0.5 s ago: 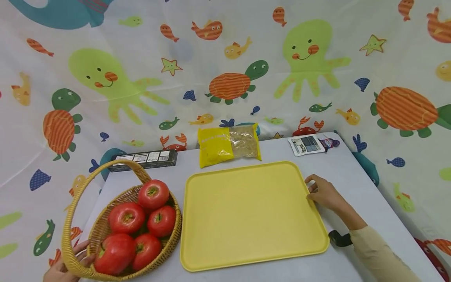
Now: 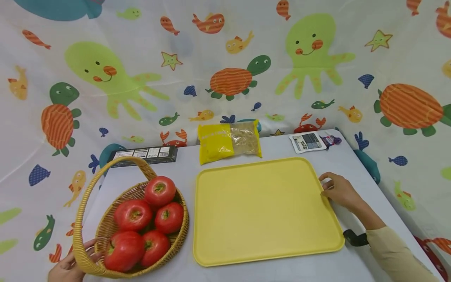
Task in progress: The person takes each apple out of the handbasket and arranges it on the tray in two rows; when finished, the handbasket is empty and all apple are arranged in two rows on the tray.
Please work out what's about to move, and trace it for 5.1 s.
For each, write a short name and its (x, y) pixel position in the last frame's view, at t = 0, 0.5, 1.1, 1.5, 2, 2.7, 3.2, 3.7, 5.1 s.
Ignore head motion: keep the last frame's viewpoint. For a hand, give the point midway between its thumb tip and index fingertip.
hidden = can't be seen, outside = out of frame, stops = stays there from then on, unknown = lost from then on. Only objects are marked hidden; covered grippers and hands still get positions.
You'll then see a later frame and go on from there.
wicker basket with handle: hidden (161, 218) (183, 211) stops
yellow tray: (264, 210) (295, 204) (301, 202) stops
red apple: hidden (182, 186) (201, 181) (201, 181) (200, 180) (215, 164) (238, 164) (237, 167) (237, 168)
red apple: hidden (159, 209) (178, 202) stops
red apple: hidden (149, 243) (172, 235) stops
red apple: hidden (191, 213) (210, 206) stops
red apple: hidden (144, 206) (163, 198) stops
red apple: hidden (177, 242) (197, 235) stops
right hand: (318, 188) (349, 182) (345, 170) (243, 168) (197, 179) (209, 164) (231, 162) (232, 165) (172, 205)

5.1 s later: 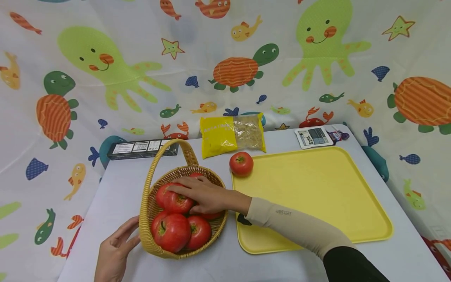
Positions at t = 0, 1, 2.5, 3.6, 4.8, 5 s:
red apple: (178, 200) (188, 188) (273, 159) stops
right hand: (173, 202) (179, 189) (269, 155) (260, 149) (161, 237) (161, 236)

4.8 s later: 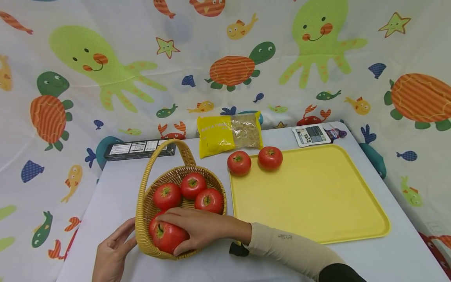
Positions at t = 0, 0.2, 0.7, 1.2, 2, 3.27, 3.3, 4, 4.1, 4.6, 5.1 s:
red apple: (171, 235) (171, 235) (185, 206) (207, 194) (303, 146) (302, 155) stops
right hand: (159, 238) (159, 238) (175, 208) (199, 192) (299, 142) (300, 148) (300, 147) (202, 199) (200, 204) stops

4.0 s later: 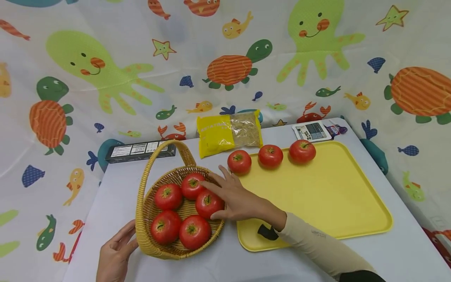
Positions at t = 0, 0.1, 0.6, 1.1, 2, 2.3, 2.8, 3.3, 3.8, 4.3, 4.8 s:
red apple: (209, 204) (209, 204) (206, 204) (207, 201) (227, 179) (238, 177) (305, 138) (335, 143) stops
right hand: (202, 200) (200, 204) (200, 206) (199, 204) (220, 180) (231, 176) (301, 136) (336, 138) (336, 141) (326, 129) (212, 169)

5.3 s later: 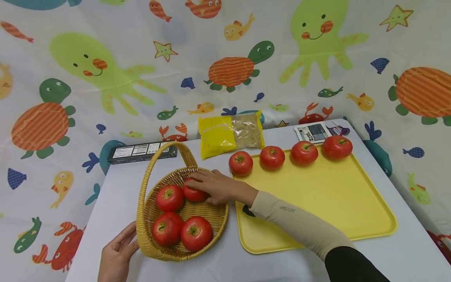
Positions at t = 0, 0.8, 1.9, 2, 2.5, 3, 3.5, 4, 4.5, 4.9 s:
red apple: (195, 189) (196, 195) (243, 179) (248, 184) (247, 196) stops
right hand: (190, 194) (189, 198) (235, 180) (242, 185) (240, 197) (239, 199) (241, 191) (185, 175) (160, 189) (164, 198)

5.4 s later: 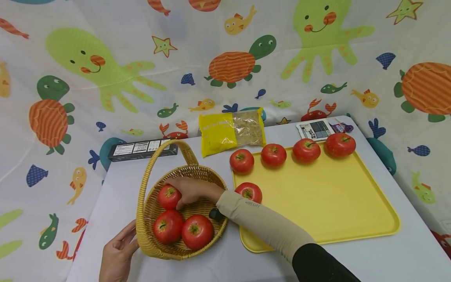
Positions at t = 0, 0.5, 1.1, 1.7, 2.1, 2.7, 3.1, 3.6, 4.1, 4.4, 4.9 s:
red apple: (170, 196) (172, 191) (184, 188) (233, 173) (275, 168) (284, 188) (283, 191) stops
right hand: (164, 198) (164, 193) (175, 188) (224, 173) (267, 169) (278, 189) (278, 191) (277, 192) (278, 181) (257, 166) (191, 221)

